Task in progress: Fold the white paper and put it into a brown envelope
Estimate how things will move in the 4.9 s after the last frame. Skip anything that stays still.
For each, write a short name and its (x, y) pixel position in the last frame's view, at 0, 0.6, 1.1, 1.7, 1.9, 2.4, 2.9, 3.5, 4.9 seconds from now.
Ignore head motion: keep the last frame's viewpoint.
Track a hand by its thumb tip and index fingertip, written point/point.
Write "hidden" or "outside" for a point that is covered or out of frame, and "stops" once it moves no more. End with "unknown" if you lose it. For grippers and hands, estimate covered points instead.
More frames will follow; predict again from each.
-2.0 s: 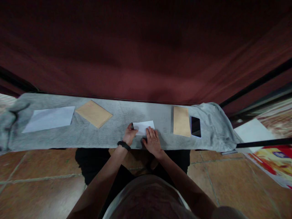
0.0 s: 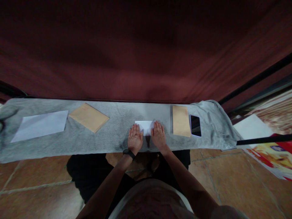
folded white paper: (145, 128) (146, 127) (145, 128) (145, 128) (145, 128) (145, 128) (145, 128) (146, 128) (149, 120)
left hand: (142, 133)/(139, 125) (145, 130)/(142, 122) (143, 130)/(139, 122) (139, 133)/(136, 124) (136, 134)/(134, 126) (150, 134)/(149, 126) (146, 132)/(149, 124) (143, 131)/(140, 123) (143, 131)/(142, 129)
right hand: (152, 131)/(153, 123) (149, 131)/(150, 123) (149, 129)/(152, 122) (149, 132)/(152, 124) (152, 132)/(153, 124) (152, 132)/(153, 124) (149, 132)/(149, 125) (151, 129)/(153, 122) (152, 124)/(151, 124)

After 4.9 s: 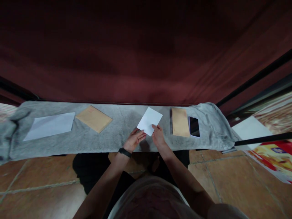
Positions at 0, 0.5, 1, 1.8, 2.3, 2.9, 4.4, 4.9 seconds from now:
folded white paper: (150, 121) (153, 125) (146, 129) stops
left hand: (144, 130)/(143, 129) (144, 126)/(144, 127) (138, 129)/(139, 123) (145, 135)/(146, 127) (142, 133)/(139, 125) (155, 137)/(157, 130) (145, 137)/(144, 129) (143, 135)/(142, 127)
right hand: (152, 124)/(151, 124) (155, 128)/(154, 128) (156, 131)/(155, 131) (147, 134)/(149, 126) (150, 139)/(150, 131) (154, 145)/(152, 138) (148, 134)/(148, 127) (150, 133)/(152, 125)

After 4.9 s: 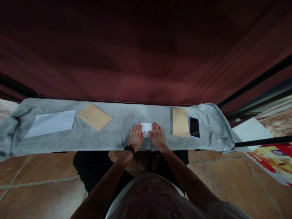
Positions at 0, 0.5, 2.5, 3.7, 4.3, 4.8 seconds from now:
right hand: (150, 132)/(152, 125) (149, 132)/(152, 125) (156, 132)/(156, 126) (154, 136)/(156, 129) (143, 139)/(142, 132) (140, 133)/(140, 126)

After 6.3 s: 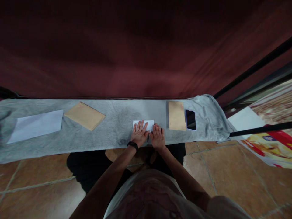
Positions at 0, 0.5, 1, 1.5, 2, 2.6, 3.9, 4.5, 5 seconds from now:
brown envelope: (85, 116) (85, 116) (85, 116) (85, 116) (85, 116) (85, 116) (94, 118) (120, 133) (129, 139)
left hand: (147, 132)/(147, 124) (145, 132)/(146, 123) (142, 131)/(138, 123) (136, 138)/(139, 131) (136, 129)/(137, 129) (135, 130)/(136, 128) (108, 129)/(110, 127) (135, 148)/(134, 130) (134, 148)/(137, 128)
right hand: (151, 133)/(153, 126) (146, 131)/(148, 123) (149, 132)/(152, 123) (150, 135)/(151, 127) (150, 131)/(147, 130) (147, 126)/(146, 121) (144, 132)/(144, 125) (140, 139)/(135, 136) (149, 136)/(145, 134)

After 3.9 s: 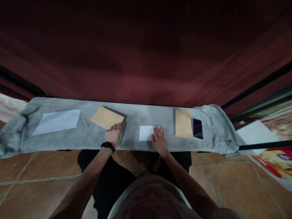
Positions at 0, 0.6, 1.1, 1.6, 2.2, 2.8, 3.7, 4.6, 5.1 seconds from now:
brown envelope: (107, 119) (130, 135) (137, 141) (137, 142) (119, 140) (119, 139) (129, 136) (140, 133) (142, 130)
left hand: (119, 130)/(120, 128) (142, 150)/(143, 133) (141, 151)/(145, 131) (141, 147)/(148, 134) (127, 145)/(129, 129) (127, 146)/(129, 128) (136, 143)/(138, 126) (143, 142)/(149, 126) (144, 142)/(147, 125)
right hand: (151, 136)/(152, 129) (148, 142)/(143, 139) (156, 140)/(152, 138) (155, 144)/(150, 144) (156, 134)/(162, 130) (159, 132)/(159, 132) (156, 132)/(154, 135) (154, 135)/(153, 134) (155, 135)/(154, 134)

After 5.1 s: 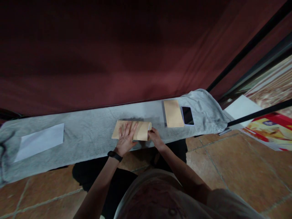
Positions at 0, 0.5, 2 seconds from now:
left hand: (137, 141)/(135, 125) (139, 136)/(136, 135) (141, 135)/(143, 127)
right hand: (147, 132)/(146, 131) (145, 133)/(144, 130) (147, 140)/(143, 135)

